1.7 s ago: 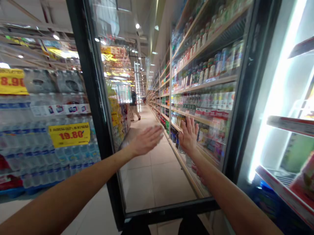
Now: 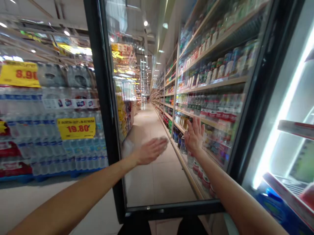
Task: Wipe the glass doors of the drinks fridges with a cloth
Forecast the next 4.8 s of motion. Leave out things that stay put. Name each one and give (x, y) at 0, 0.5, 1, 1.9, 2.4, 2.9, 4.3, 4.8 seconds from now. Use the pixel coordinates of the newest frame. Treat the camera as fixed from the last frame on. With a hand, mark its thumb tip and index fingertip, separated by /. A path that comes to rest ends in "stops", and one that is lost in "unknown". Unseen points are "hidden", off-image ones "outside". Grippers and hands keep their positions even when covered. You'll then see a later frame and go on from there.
small pale cloth: (162, 143) (168, 133) (141, 121) (137, 82) (156, 94) (161, 101) (249, 52) (241, 29)
left hand: (158, 151)/(165, 144) (165, 140)/(172, 134) (143, 132)/(148, 122) (149, 100)/(146, 85) (161, 105)/(162, 92) (164, 119)/(162, 99) (145, 65)/(136, 42) (144, 61)/(134, 41)
right hand: (186, 132)/(187, 121) (185, 132)/(187, 120) (184, 132)/(187, 121) (185, 132)/(188, 121) (185, 132)/(187, 120) (163, 120)/(161, 105) (236, 62)/(245, 45) (224, 38)/(229, 29)

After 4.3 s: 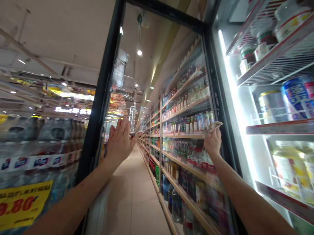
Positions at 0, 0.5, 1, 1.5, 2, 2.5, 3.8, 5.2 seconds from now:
small pale cloth: (213, 127) (203, 113) (160, 111) (158, 118) (129, 99) (141, 99) (148, 110) (198, 114)
left hand: (137, 137)/(132, 121) (136, 133)/(130, 120) (166, 123)/(165, 114) (158, 127)/(160, 118) (141, 111)/(140, 101) (150, 111)/(149, 102) (151, 121)/(151, 111) (151, 137)/(144, 120)
right hand: (207, 132)/(209, 122) (194, 117)/(196, 111) (177, 121)/(180, 110) (178, 126)/(178, 118) (179, 127)/(179, 118) (179, 126)/(180, 117) (179, 127)/(179, 119) (189, 120)/(194, 113)

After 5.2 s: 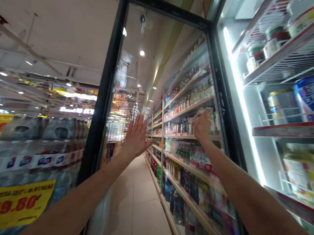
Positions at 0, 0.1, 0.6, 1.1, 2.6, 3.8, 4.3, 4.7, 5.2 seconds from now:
small pale cloth: (203, 114) (174, 115) (177, 114) (173, 121) (189, 123) (168, 140) (181, 144) (176, 153) (186, 155)
left hand: (154, 138)/(147, 120) (154, 138)/(146, 120) (153, 138)/(146, 120) (153, 138)/(146, 120) (152, 138)/(147, 121) (155, 157)/(152, 141) (158, 159)/(153, 143) (159, 163)/(154, 147) (159, 177)/(156, 160)
right hand: (193, 120)/(197, 113) (173, 124)/(174, 113) (176, 129)/(176, 117) (176, 135)/(174, 123) (186, 139)/(184, 126) (170, 155)/(166, 143) (185, 160)/(180, 148) (183, 168)/(177, 157) (186, 173)/(181, 160)

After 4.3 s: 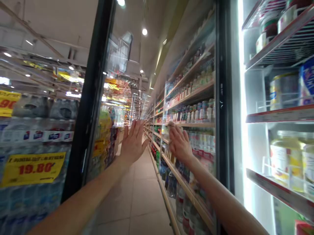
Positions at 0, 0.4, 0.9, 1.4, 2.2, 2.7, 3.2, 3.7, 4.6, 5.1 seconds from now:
small pale cloth: (173, 127) (167, 134) (176, 136) (200, 144) (181, 149) (217, 156) (201, 167) (202, 169) (199, 184) (186, 197)
left hand: (148, 137)/(144, 123) (149, 141)/(145, 126) (148, 152)/(146, 138) (151, 162)/(149, 147) (153, 174)/(151, 158) (154, 177)/(152, 161) (155, 190)/(154, 173) (155, 198)/(154, 179) (155, 210)/(155, 191) (154, 215)/(155, 195)
right hand: (174, 141)/(171, 130) (171, 148)/(167, 137) (173, 152)/(171, 140) (191, 155)/(193, 143) (178, 166)/(176, 152) (203, 165)/(206, 155) (187, 176)/(192, 164) (187, 181)/(193, 168) (186, 196)/(190, 183) (179, 212)/(182, 198)

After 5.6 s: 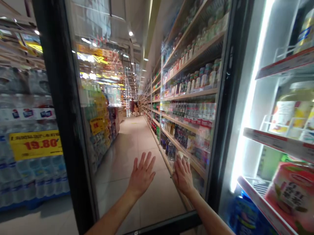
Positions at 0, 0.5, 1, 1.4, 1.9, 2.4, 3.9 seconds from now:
small pale cloth: (180, 159) (200, 137) (209, 126) (193, 120) (144, 131) (141, 122) (165, 93)
left hand: (155, 171)/(155, 157) (155, 171)/(156, 158) (155, 172)/(156, 159) (153, 173)/(156, 160) (128, 179)/(128, 163) (145, 151)/(139, 134) (158, 100)/(164, 90)
right hand: (178, 170)/(177, 160) (190, 149)/(193, 138) (197, 136)/(204, 126) (181, 133)/(188, 120) (147, 148)/(139, 138) (141, 138)/(135, 126) (179, 116)/(181, 104)

